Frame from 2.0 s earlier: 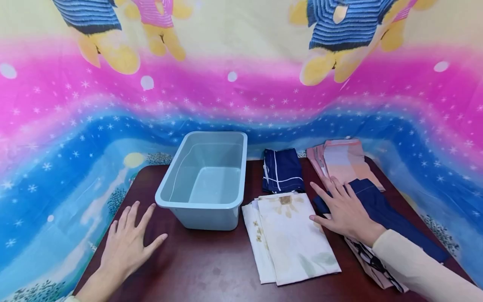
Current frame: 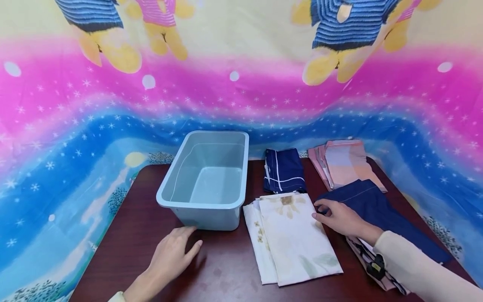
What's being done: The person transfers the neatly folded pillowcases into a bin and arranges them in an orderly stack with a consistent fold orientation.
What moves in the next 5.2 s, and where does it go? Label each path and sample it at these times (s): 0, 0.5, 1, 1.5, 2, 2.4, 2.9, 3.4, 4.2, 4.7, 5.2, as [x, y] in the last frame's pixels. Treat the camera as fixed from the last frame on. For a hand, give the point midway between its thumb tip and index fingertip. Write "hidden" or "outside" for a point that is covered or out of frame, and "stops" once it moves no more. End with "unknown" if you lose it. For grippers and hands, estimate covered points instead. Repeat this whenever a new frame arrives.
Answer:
left hand: [200, 236] [222, 239] [242, 241] [251, 234] [257, 231] [258, 228] [268, 223] [272, 227] stops
right hand: [315, 211] [315, 212] [317, 211] [316, 212] [312, 218] [315, 221] [314, 220] [316, 222] [315, 221] [317, 223] [321, 225]

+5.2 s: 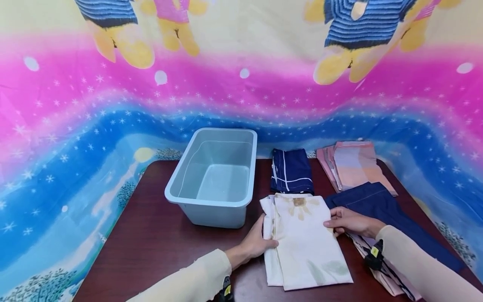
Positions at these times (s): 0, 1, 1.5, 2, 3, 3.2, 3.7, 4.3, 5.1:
white floral folded pillowcases: [306, 240] [307, 238] [308, 230] [309, 220] [282, 196] [274, 193] [260, 184] [242, 171] [222, 160]
left hand: [275, 227] [278, 222] [280, 214] [279, 201] [254, 176] [246, 173] [233, 165] [218, 160] [202, 150]
right hand: [328, 226] [329, 214] [335, 206] [338, 197] [320, 172] [315, 169] [300, 162] [281, 154] [259, 147]

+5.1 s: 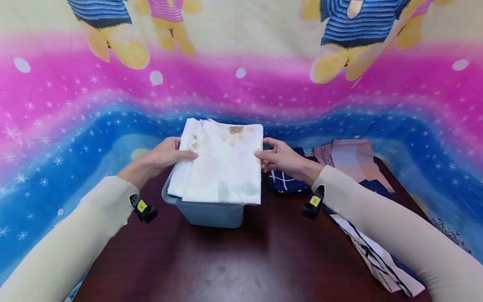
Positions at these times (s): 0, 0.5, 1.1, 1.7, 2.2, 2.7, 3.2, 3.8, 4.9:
white floral folded pillowcases: [220, 160] [213, 157] [212, 159] [214, 166] [215, 169] [215, 170] [219, 183] stops
left hand: [199, 150] [193, 146] [194, 145] [196, 156] [198, 160] [198, 161] [200, 160] [199, 155] [217, 163]
right hand: [256, 147] [247, 147] [243, 153] [244, 154] [242, 156] [240, 157] [240, 160] [240, 159] [262, 169]

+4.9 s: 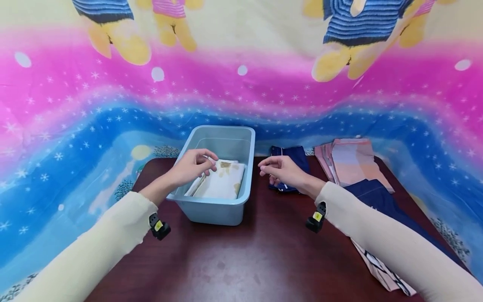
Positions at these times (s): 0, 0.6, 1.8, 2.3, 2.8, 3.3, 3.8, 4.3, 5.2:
navy folded pillowcases with white lines: [293, 158] [293, 158] [293, 158] [293, 158] [293, 158] [293, 158] [293, 158] [293, 158] [290, 172]
left hand: [218, 161] [237, 170] [279, 187] [289, 196] [290, 207] [288, 206] [283, 200] [284, 195] [278, 197]
right hand: [263, 167] [277, 165] [299, 162] [307, 162] [311, 169] [313, 173] [314, 174] [315, 174] [311, 181]

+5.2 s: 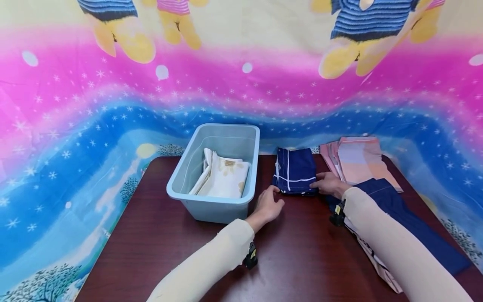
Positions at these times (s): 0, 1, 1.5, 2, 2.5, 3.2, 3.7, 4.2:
navy folded pillowcases with white lines: [296, 171] [299, 192] [302, 203] [302, 210] [304, 212] [310, 209] [315, 207] [316, 202]
left hand: [283, 196] [279, 196] [280, 199] [290, 203] [290, 207] [291, 202] [292, 196] [293, 193]
right hand: [317, 181] [320, 188] [322, 196] [319, 201] [320, 202] [328, 196] [333, 193] [338, 190]

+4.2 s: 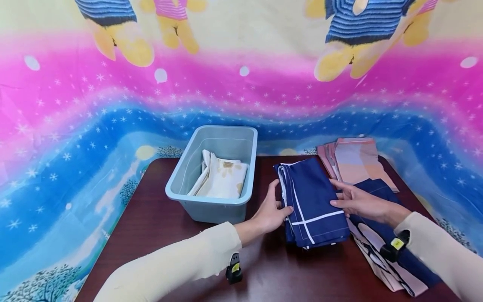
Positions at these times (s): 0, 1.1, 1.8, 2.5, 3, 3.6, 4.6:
navy folded pillowcases with white lines: [312, 202] [308, 187] [291, 180] [272, 172] [257, 166] [246, 162] [230, 156]
left hand: [290, 193] [283, 174] [266, 166] [249, 158] [238, 153] [226, 151] [214, 146]
right hand: [334, 190] [333, 174] [314, 168] [294, 162] [282, 158] [270, 154] [255, 150]

